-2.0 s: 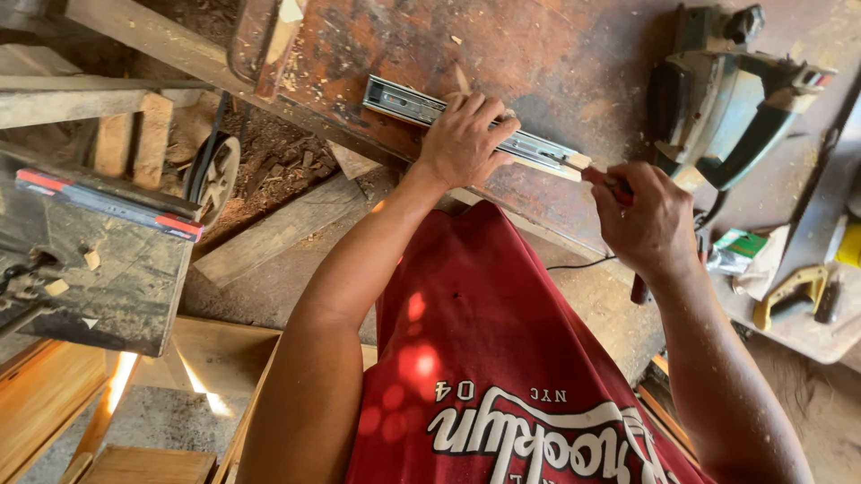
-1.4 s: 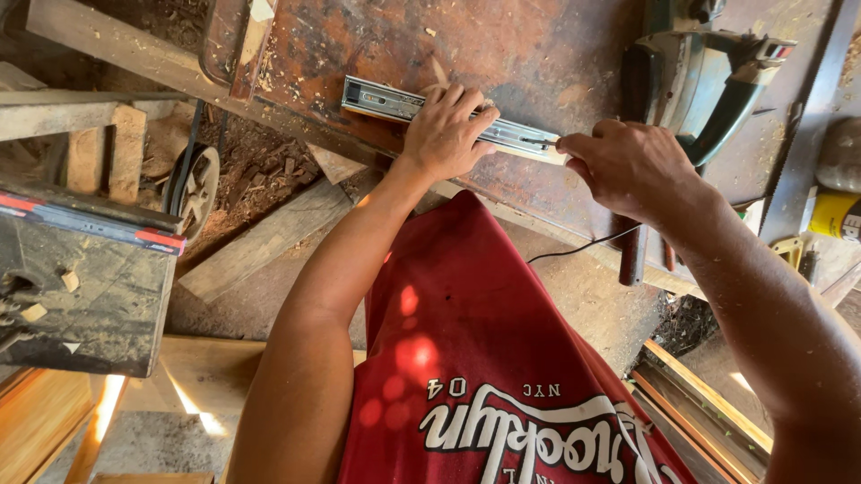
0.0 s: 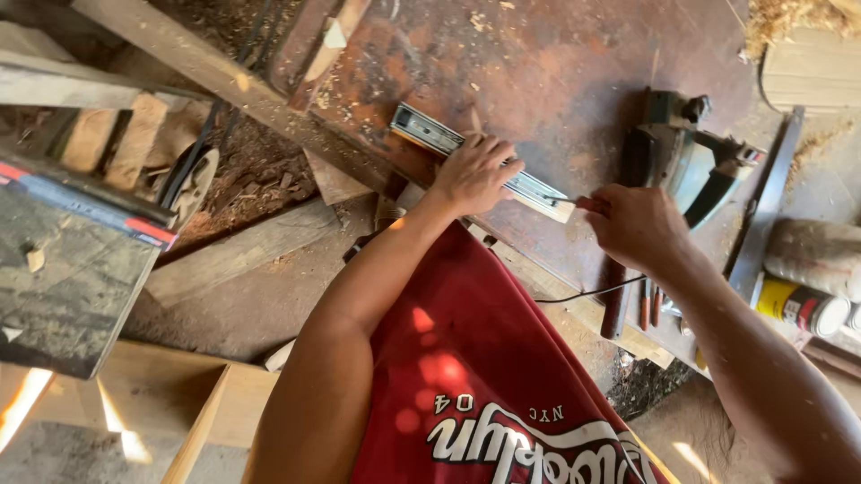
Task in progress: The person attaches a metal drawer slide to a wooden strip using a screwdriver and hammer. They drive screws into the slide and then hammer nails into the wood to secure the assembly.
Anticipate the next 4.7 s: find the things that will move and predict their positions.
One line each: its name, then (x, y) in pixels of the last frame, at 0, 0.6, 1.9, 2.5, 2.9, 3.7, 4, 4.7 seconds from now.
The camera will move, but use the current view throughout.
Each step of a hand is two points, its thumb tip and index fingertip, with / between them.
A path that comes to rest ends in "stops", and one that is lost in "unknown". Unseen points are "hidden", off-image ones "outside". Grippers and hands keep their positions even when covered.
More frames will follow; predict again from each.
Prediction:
metal drawer slide: (482, 163) (449, 134) (480, 160) (437, 130) (444, 125) (485, 152) (485, 142) (485, 137)
light wooden strip: (511, 195) (434, 144) (487, 171) (435, 145) (441, 140) (492, 166) (494, 156) (491, 153)
red-handled screwdriver: (587, 204) (481, 140) (454, 133) hidden hidden (447, 138) (445, 131) (437, 128)
left hand: (512, 190)/(519, 160) (503, 178)/(506, 177) (520, 186)/(531, 146) (526, 170)/(536, 137) (532, 173)/(538, 150) (525, 180)/(539, 145) (532, 171)/(538, 136) (524, 169)/(529, 137)
right hand: (581, 201)/(585, 202) (481, 155)/(483, 139) (464, 151)/(478, 129) (462, 159)/(467, 133) (476, 137)/(493, 124) (472, 158)/(478, 144) (460, 143)/(474, 131) (465, 133)/(482, 125)

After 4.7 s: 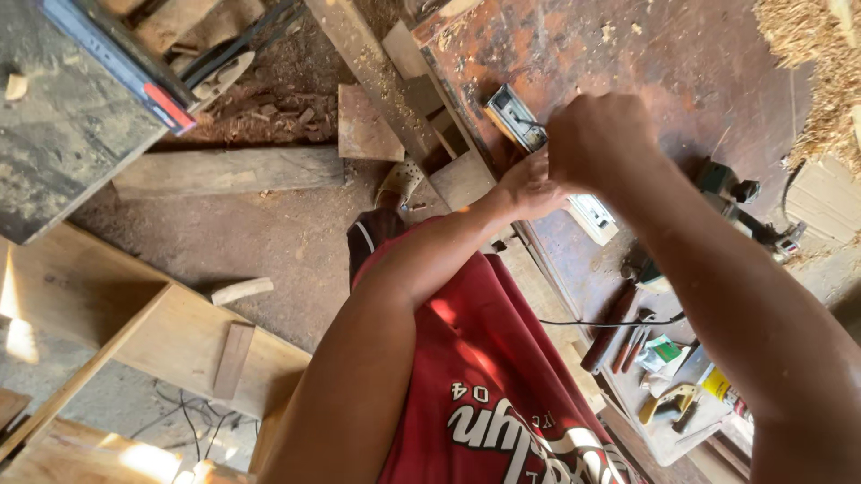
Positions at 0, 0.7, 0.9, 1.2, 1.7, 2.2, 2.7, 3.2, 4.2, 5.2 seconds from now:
metal drawer slide: (549, 156) (559, 169) (562, 166) (557, 157) (557, 148) (549, 145) (554, 145) (561, 175) (585, 222) (555, 207)
light wooden strip: (548, 172) (552, 183) (558, 181) (563, 178) (562, 171) (557, 171) (563, 173) (567, 193) (603, 214) (581, 196)
red-handled screwdriver: (543, 128) (563, 129) (566, 129) (570, 138) (575, 128) (581, 124) (597, 121) (576, 197) (553, 276) (629, 422)
left hand: (571, 200)/(588, 174) (505, 124)/(506, 116) (512, 118)/(510, 118) (508, 127)/(511, 122) (506, 130)/(511, 117) (509, 130)/(510, 113) (508, 128)/(509, 112) (506, 126)/(498, 107) (525, 169)/(544, 159) (497, 192)/(509, 156)
right hand: (570, 145)/(586, 145) (567, 122)/(581, 129) (580, 124)/(579, 127) (574, 150)/(591, 152) (583, 151)/(583, 124) (600, 130)/(581, 117) (597, 132)/(609, 98) (540, 208)/(564, 170) (531, 207)/(546, 181) (624, 440)/(625, 437)

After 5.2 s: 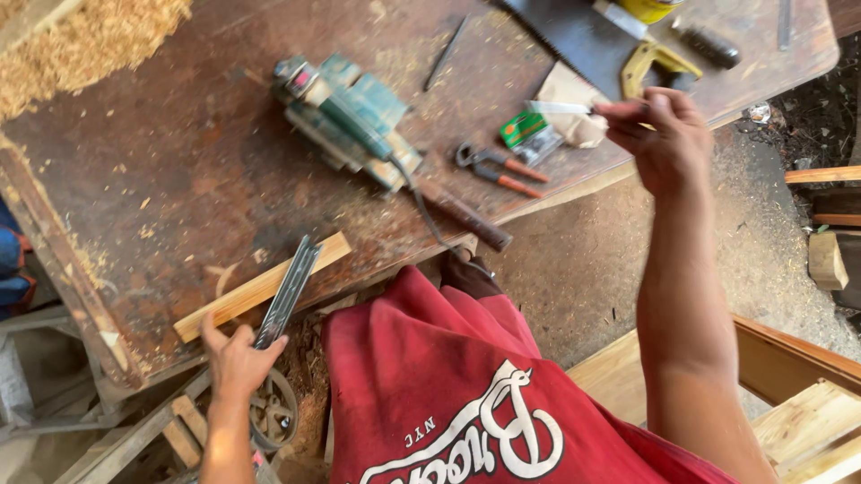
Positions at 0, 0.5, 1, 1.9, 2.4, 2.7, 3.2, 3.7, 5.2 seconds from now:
metal drawer slide: (282, 298) (270, 308) (273, 310) (236, 281) (273, 289) (285, 257) (284, 272) (295, 290) (295, 290)
light wooden strip: (262, 288) (241, 287) (241, 287) (215, 283) (237, 287) (253, 263) stops
red-handled screwdriver: (599, 110) (541, 94) (587, 84) (587, 84) (587, 84) (587, 84) (587, 84) hidden hidden
wooden compartment box: hidden hidden hidden outside outside outside (526, 32) (535, 64) (543, 60)
left hand: (284, 342)/(252, 341) (290, 335)/(264, 352) (288, 330)/(265, 339) (288, 288)/(230, 300) (328, 298)/(259, 313) (335, 270)/(269, 282) (316, 273)/(260, 267) (356, 128)/(348, 105) (513, 45)/(506, 34)
right hand: (648, 102)/(642, 101) (566, 113)/(576, 101) (707, 28)/(710, 30) outside outside outside (609, 126)/(611, 109) (601, 154)/(617, 124) (608, 146)/(633, 120)

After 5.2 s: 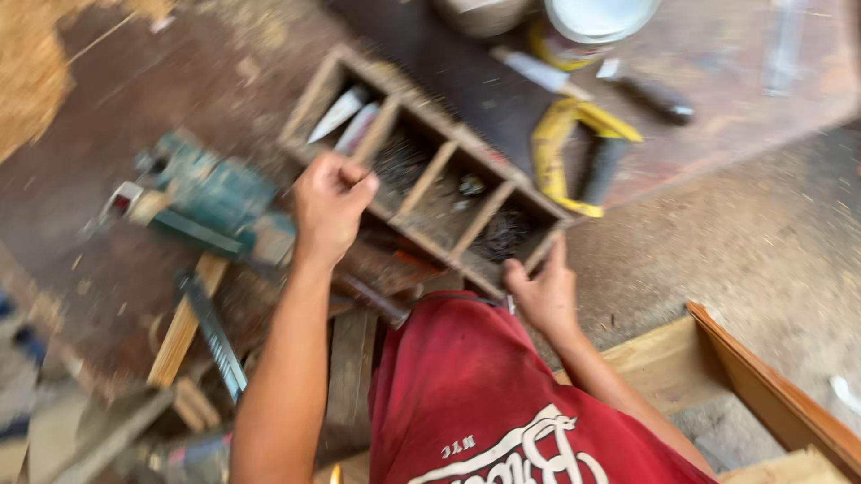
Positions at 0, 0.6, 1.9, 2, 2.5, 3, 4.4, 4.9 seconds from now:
metal drawer slide: (215, 339) (215, 339) (215, 339) (215, 339) (215, 339) (215, 339) (276, 389) (289, 390)
light wooden strip: (186, 320) (186, 320) (186, 320) (186, 320) (186, 320) (186, 320) (186, 320) (305, 294)
wooden compartment box: (428, 172) (428, 180) (408, 221) stops
small nails: (366, 176) hidden (340, 230) (338, 273) (347, 436) outside hidden hidden
left hand: (376, 178)/(363, 170) (397, 171)/(396, 169) (338, 235)/(344, 229) (343, 283)/(349, 276) (349, 443)/(353, 433) outside outside/(377, 477) (301, 434)/(319, 421)
right hand: (509, 261)/(547, 224) (518, 273)/(539, 245) (522, 263)/(542, 259) (487, 280)/(496, 272) (368, 426)/(377, 428) outside (268, 415)/(234, 430) (288, 425)/(241, 395)

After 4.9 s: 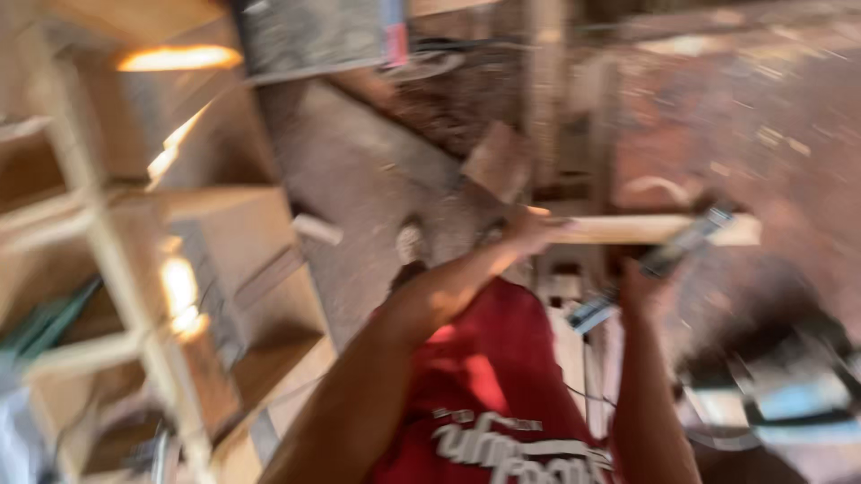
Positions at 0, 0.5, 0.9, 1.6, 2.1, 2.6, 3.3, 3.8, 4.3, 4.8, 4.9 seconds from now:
metal drawer slide: (654, 266) (703, 259) (790, 346) (790, 346) (790, 346) (790, 346) (793, 286) (775, 275) (755, 267) (748, 254) (748, 254)
light wooden strip: (643, 230) (614, 208) (614, 208) (688, 186) (711, 178) (764, 232) (786, 219) (780, 212) (770, 206) (788, 206) (784, 204)
claw hammer with wooden handle: (679, 379) (679, 379) (679, 379) (679, 379) (713, 439) outside (781, 373) (834, 352) outside outside outside
left hand: (575, 215)/(559, 221) (547, 184)/(532, 181) (415, 227)/(408, 223) (698, 253)/(720, 216) (672, 205)/(683, 183) (768, 196)/(784, 190) (827, 254)/(838, 258) (823, 253)/(853, 254) (824, 249)/(843, 245) (843, 210)/(857, 214) (838, 207)/(853, 212)
right hand: (627, 249)/(694, 230) (662, 270)/(712, 265) outside (679, 454)/(707, 469) (676, 461)/(679, 456) outside (749, 369)/(769, 368) (787, 351)/(835, 352) (833, 324)/outside (854, 344)/outside (853, 337)/outside

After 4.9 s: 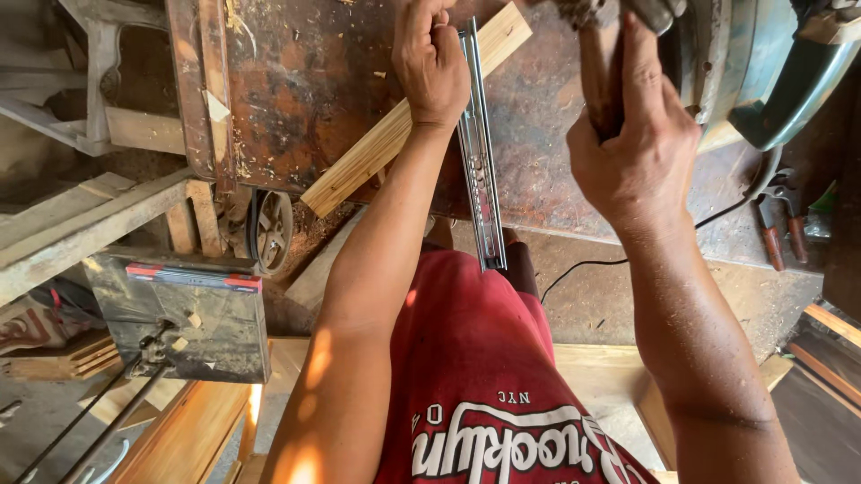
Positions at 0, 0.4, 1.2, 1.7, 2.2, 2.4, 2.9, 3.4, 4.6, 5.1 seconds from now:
light wooden strip: (401, 121) (402, 117) (388, 115) (397, 131) (387, 121) (386, 106) (397, 134) (388, 133) (374, 154) (382, 155)
claw hammer with wooden handle: (605, 83) (637, 74) (634, 61) (557, 90) (573, 87) (633, 119) (473, 264) (453, 249) (408, 219) (403, 226)
small nails: hidden hidden hidden hidden hidden hidden (322, 186) (353, 168) hidden hidden
left hand: (436, 22)/(444, 10) (446, 23)/(448, 15) (446, 12)/(448, 17) (440, 7)/(442, 7) outside/(439, 4) (391, 28)/(395, 26) (320, 185)/(318, 181) (350, 167)/(347, 164) (353, 196)/(326, 166) (354, 196)/(330, 165)
right hand: (612, 119)/(644, 30) (618, 119)/(668, 38) (589, 119)/(614, 24) (575, 112)/(601, 31) (586, 102)/(611, 17) (611, 142)/(662, 60) (474, 269)/(486, 205) (458, 259)/(470, 198) (438, 225)/(426, 177) (424, 223)/(411, 183)

